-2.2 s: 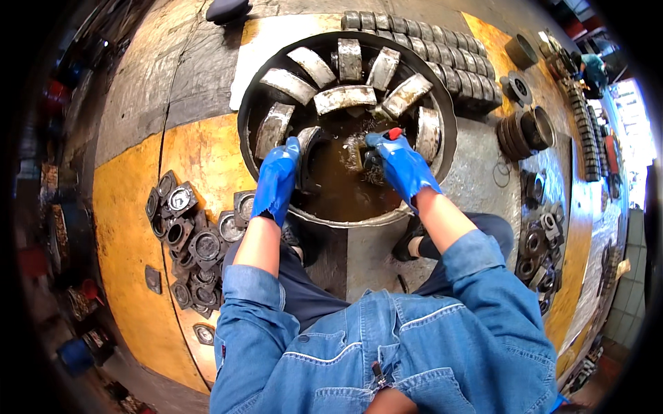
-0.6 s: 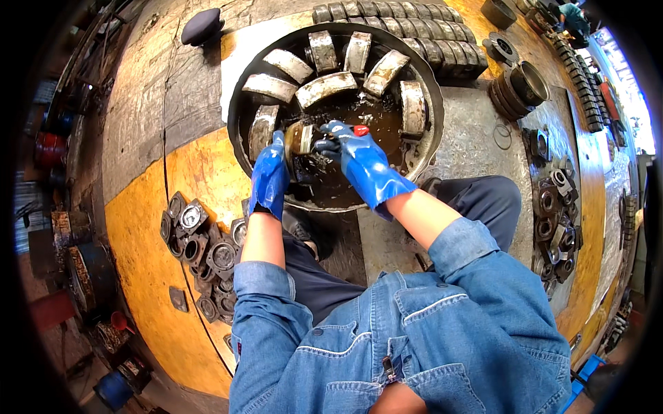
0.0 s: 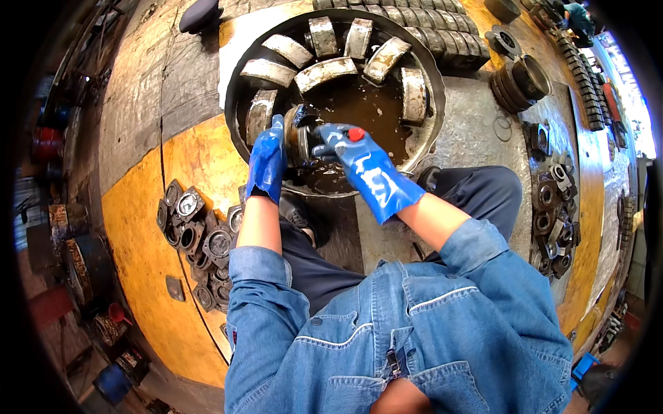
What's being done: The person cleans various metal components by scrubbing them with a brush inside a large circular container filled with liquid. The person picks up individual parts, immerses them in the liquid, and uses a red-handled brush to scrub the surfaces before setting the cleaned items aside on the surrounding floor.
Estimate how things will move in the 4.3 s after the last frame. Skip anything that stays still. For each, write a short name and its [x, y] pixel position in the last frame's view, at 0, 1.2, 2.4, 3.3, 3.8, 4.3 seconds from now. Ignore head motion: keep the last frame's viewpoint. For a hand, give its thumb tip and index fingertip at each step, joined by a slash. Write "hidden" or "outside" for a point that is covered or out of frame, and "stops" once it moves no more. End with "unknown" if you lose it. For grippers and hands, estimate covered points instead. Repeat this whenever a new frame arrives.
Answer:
red-handled brush: [317, 142] [338, 134] [308, 145] [314, 136] [307, 134] [306, 129]
left hand: [278, 130]/[279, 123] [287, 130]/[287, 128] [266, 130]/[278, 131] [273, 125]/[288, 128] [268, 122]/[275, 129] [265, 123]/[275, 130]
right hand: [325, 128]/[317, 133] [351, 120]/[343, 129] [329, 162]/[325, 156] [316, 130]/[310, 134] [334, 124]/[320, 126] [305, 141]/[308, 145]

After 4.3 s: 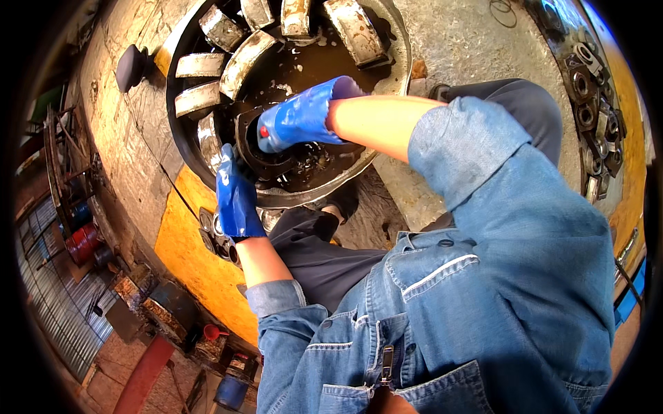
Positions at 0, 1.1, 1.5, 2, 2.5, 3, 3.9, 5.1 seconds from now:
right hand: [266, 145]/[276, 143] [284, 148]/[280, 140] [270, 131]/[272, 115] [283, 136]/[269, 127] [287, 151]/[291, 141] [285, 148]/[281, 143] [273, 107]/[273, 110] [288, 148]/[285, 142]

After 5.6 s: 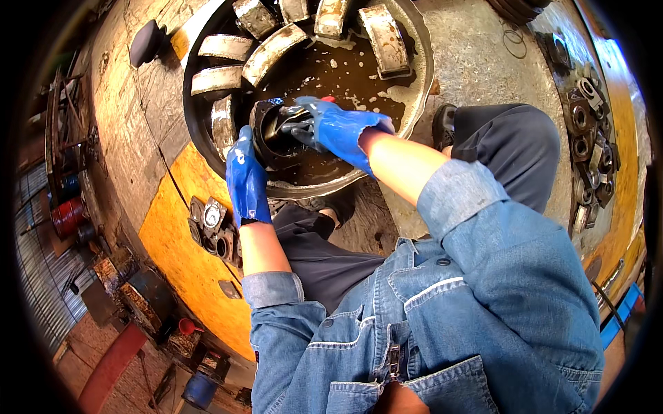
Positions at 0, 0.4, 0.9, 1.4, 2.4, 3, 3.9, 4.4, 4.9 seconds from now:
red-handled brush: [290, 119] [289, 109] [283, 147] [295, 127] [292, 118] [298, 113] [305, 111] [311, 103] [314, 113]
metal bearing housing with round collar: [272, 135] [277, 130] [273, 132] [281, 122] [286, 123] [286, 119] [296, 110] stops
left hand: [244, 127]/[263, 128] [245, 122]/[265, 123] [247, 128]/[265, 126] [254, 118]/[268, 124] [260, 113]/[269, 117] [260, 118]/[266, 124] [276, 109]/[275, 123] stops
right hand: [297, 101]/[293, 105] [302, 102]/[290, 89] [315, 155]/[310, 143] [309, 130]/[305, 123] [286, 112]/[286, 118] [305, 115]/[294, 108] [312, 127]/[314, 113] [313, 105]/[310, 96] [303, 124]/[314, 113]

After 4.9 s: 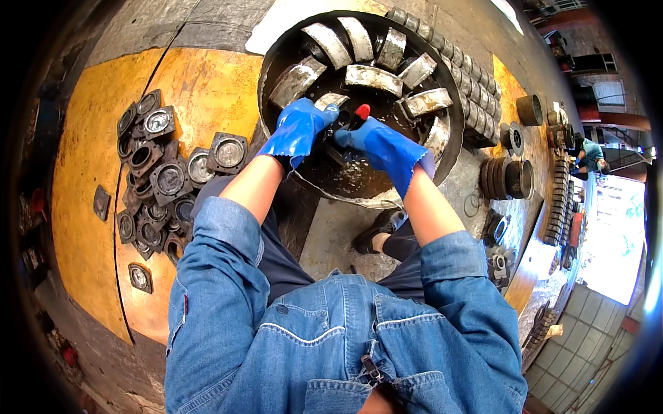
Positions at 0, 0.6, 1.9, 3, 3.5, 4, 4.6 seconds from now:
red-handled brush: [346, 137] [346, 131] [361, 165] [387, 136] [392, 138] [395, 112] [376, 101]
metal bearing housing with round collar: [326, 122] [325, 122] [325, 121] [354, 137] [345, 139] [345, 139] [329, 136]
left hand: [337, 112]/[317, 116] [335, 110]/[311, 115] [333, 132]/[308, 103] [364, 125]/[344, 105] [327, 73]/[340, 86] [323, 76]/[333, 84] [354, 123]/[364, 138]
right hand: [335, 136]/[342, 137] [344, 128]/[345, 118] [360, 154]/[351, 160] [382, 132]/[379, 141] [390, 131]/[386, 128] [398, 107]/[391, 107] [376, 98]/[373, 99]

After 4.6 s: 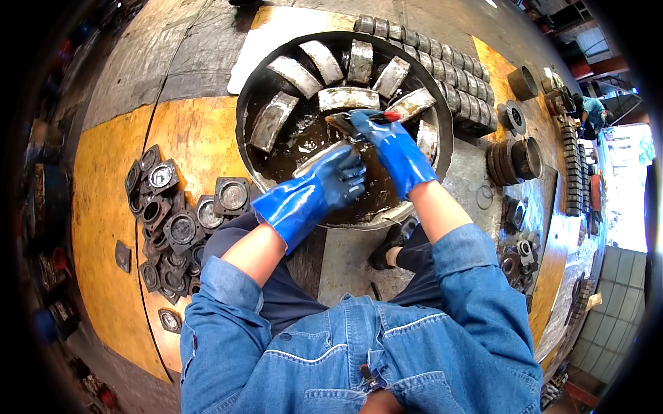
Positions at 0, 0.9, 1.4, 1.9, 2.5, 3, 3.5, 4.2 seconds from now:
red-handled brush: [359, 120] [365, 173] [383, 139] [370, 160] [375, 145] [393, 145] [350, 135] [366, 149]
metal bearing housing with round collar: [322, 164] [328, 161] [344, 176] [345, 175] [347, 175] [359, 165] [316, 162] [321, 158]
left hand: [344, 146]/[358, 159] [341, 164]/[344, 158] [356, 175]/[344, 183] [357, 181]/[341, 178] [355, 190]/[341, 182] [374, 176]/[364, 167] [324, 154]/[325, 153] [317, 146]/[321, 149]
right hand: [357, 117]/[358, 117] [364, 164]/[362, 170] [381, 130]/[374, 135] [365, 153]/[370, 156] [369, 142]/[364, 144] [385, 134]/[383, 142] [356, 132]/[355, 139] [363, 145]/[365, 151]

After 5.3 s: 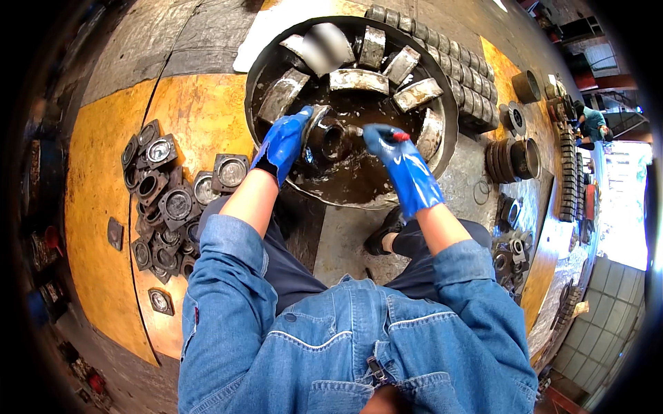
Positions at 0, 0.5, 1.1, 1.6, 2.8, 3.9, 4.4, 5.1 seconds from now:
red-handled brush: [368, 132] [329, 167] [345, 140] [357, 146] [353, 134] [348, 165] [385, 140] [348, 146]
right hand: [365, 139]/[361, 140] [331, 169]/[326, 162] [346, 150]/[334, 137] [355, 135]/[348, 141] [350, 141]/[348, 132] [342, 165]/[344, 166] [380, 133]/[374, 138] [347, 147]/[347, 139]

